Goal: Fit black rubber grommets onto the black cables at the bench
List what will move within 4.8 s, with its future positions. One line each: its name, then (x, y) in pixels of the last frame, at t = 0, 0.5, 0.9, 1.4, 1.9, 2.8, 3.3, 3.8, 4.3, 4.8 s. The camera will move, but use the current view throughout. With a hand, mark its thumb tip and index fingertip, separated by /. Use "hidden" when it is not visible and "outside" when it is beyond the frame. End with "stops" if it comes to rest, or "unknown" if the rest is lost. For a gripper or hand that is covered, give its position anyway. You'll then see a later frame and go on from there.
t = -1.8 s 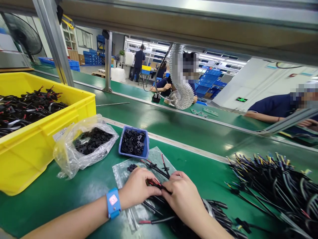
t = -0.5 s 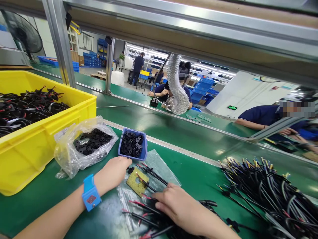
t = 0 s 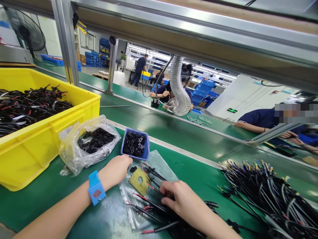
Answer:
tied bundle of black cables: (181, 221) (183, 223) (191, 224) (194, 226) (195, 227) (199, 223) (203, 223) (200, 226) stops
black rubber grommet: hidden hidden (134, 170) (136, 181) (141, 176) (147, 175) (151, 179) (160, 191) (162, 194) (161, 193)
left hand: (126, 165)/(129, 171) (124, 170)/(126, 173) (123, 169)/(129, 175) (131, 182)/(136, 186) (138, 179)/(143, 180) (149, 180)/(147, 175) (150, 181)/(151, 179) (156, 189)/(159, 191) (160, 192)/(162, 196) (159, 193)/(162, 191)
right hand: (167, 199)/(163, 200) (164, 196)/(161, 199) (166, 197)/(164, 199) (166, 194)/(165, 200) (165, 193)/(163, 196) (166, 193)/(163, 195) (166, 193)/(162, 196) (166, 193)/(173, 208) (166, 196)/(168, 208) (165, 195)/(167, 206)

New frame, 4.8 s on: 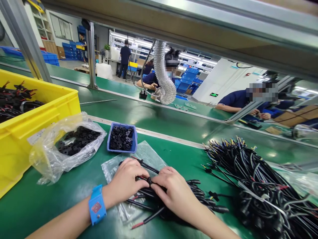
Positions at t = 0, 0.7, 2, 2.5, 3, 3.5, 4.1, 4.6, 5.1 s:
tied bundle of black cables: (184, 202) (184, 204) (182, 202) (182, 200) (185, 200) (189, 198) (189, 197) (145, 164) (182, 190)
black rubber grommet: hidden hidden (123, 163) (125, 173) (136, 166) (136, 165) (146, 180) (146, 181) (146, 183)
left hand: (147, 182)/(150, 180) (138, 172)/(141, 167) (120, 163)/(121, 168) (124, 174)/(125, 177) (137, 168)/(137, 165) (138, 167)/(136, 163) (143, 180)/(146, 180) (147, 183)/(148, 177) (147, 188)/(146, 183)
right hand: (152, 183)/(155, 192) (154, 181)/(157, 191) (152, 178)/(152, 185) (149, 180)/(148, 185) (154, 180)/(148, 179) (154, 179)/(147, 179) (152, 179)/(150, 188) unknown

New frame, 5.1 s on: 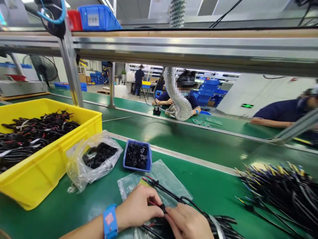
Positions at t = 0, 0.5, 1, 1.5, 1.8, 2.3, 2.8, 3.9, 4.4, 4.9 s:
tied bundle of black cables: (206, 226) (213, 232) (214, 234) (211, 234) (208, 233) (206, 232) (206, 232) (214, 233) (214, 232) (213, 231)
black rubber grommet: hidden hidden hidden hidden hidden hidden (130, 185) (140, 193) (144, 185) (147, 192)
left hand: (164, 215)/(163, 209) (162, 215)/(164, 206) (166, 218)/(165, 213) (132, 158)/(135, 155) (138, 161)/(138, 163) (139, 157)/(141, 156) (136, 186)/(137, 186) (139, 195)/(146, 195) (146, 188)/(145, 182) (148, 197)/(148, 190)

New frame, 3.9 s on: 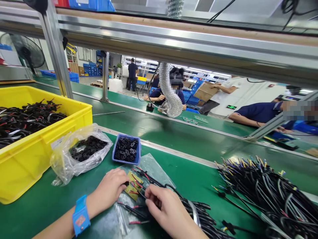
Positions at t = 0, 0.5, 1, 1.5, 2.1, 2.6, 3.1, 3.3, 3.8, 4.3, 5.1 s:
tied bundle of black cables: (189, 215) (189, 214) (188, 213) (187, 212) (185, 212) (184, 213) (187, 220) (182, 222) (185, 222) (181, 215) (184, 213)
black rubber grommet: (127, 183) (131, 176) (134, 182) (141, 196) (142, 194) (142, 194) (150, 181) hidden hidden hidden hidden
black rubber grommet: hidden hidden hidden hidden hidden hidden hidden hidden hidden (123, 174) (127, 187)
left hand: (126, 185)/(133, 184) (132, 178)/(132, 172) (134, 186)/(135, 180) (138, 197)/(141, 195) (141, 198)/(142, 192) (141, 198)/(144, 188) (126, 155)/(132, 150) (129, 153)/(130, 155) (127, 152)/(129, 155) (122, 171)/(124, 175) (126, 188)/(127, 192)
right hand: (150, 201)/(147, 204) (147, 193)/(144, 197) (146, 194)/(141, 196) (146, 194)/(151, 209) (146, 196)/(147, 210) (146, 196)/(143, 202) (154, 185)/(156, 190) (155, 194)/(153, 198) (149, 198)/(145, 201) (146, 199)/(145, 203) (148, 191)/(144, 192)

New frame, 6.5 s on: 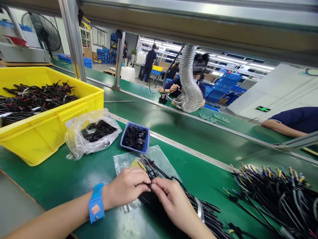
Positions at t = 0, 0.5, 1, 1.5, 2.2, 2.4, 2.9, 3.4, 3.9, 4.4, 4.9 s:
tied bundle of black cables: (191, 206) (191, 207) (189, 207) (177, 206) (185, 204) (184, 204) (182, 198) (183, 197) (186, 198) (187, 201) (188, 203)
black rubber grommet: (150, 186) (150, 185) (149, 182) (170, 161) hidden hidden hidden hidden hidden hidden hidden
black rubber grommet: hidden hidden hidden hidden hidden hidden (131, 170) (133, 169) (135, 168) (133, 168) (140, 179)
left hand: (150, 186)/(151, 188) (150, 189)/(150, 184) (145, 188)/(149, 178) (133, 153)/(142, 150) (137, 145)/(138, 146) (136, 140)/(140, 143) (127, 167)/(136, 172) (134, 173)/(135, 175) (135, 172)/(139, 167) (136, 169)/(134, 164) (137, 181)/(139, 175)
right hand: (151, 181)/(155, 199) (154, 184)/(150, 192) (154, 183)/(149, 183) (171, 171)/(167, 169) (147, 200)/(141, 196) (145, 194)/(140, 193) (150, 232)/(145, 234) (148, 225)/(143, 226) (146, 191)/(144, 197) (148, 185)/(144, 184) (149, 185)/(144, 187)

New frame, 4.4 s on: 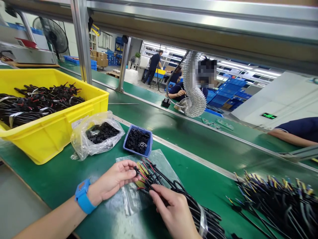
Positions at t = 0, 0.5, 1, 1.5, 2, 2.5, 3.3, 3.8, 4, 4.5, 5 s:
tied bundle of black cables: (190, 208) (191, 210) (191, 209) (189, 208) (186, 206) (187, 210) (187, 211) (184, 214) (185, 213) (188, 214) (193, 213)
black rubber grommet: (137, 171) (142, 183) (148, 195) (148, 201) (149, 194) (149, 195) (148, 189) hidden hidden hidden hidden
left hand: (139, 173)/(137, 167) (140, 185)/(142, 179) (147, 196)/(148, 199) (150, 200)/(149, 203) (148, 198)/(148, 191) (150, 202)/(149, 195) (130, 182)/(142, 176) (143, 150)/(146, 148) (141, 150)/(142, 151) (142, 145)/(144, 143) (123, 174)/(124, 183)
right hand: (151, 190)/(147, 188) (152, 190)/(146, 192) (151, 193)/(155, 211) (150, 199)/(157, 217) (151, 195)/(155, 215) (153, 198)/(147, 201) (153, 196)/(148, 194) (166, 180)/(172, 191) (163, 181)/(169, 192) (161, 204)/(149, 195) (165, 184)/(160, 187)

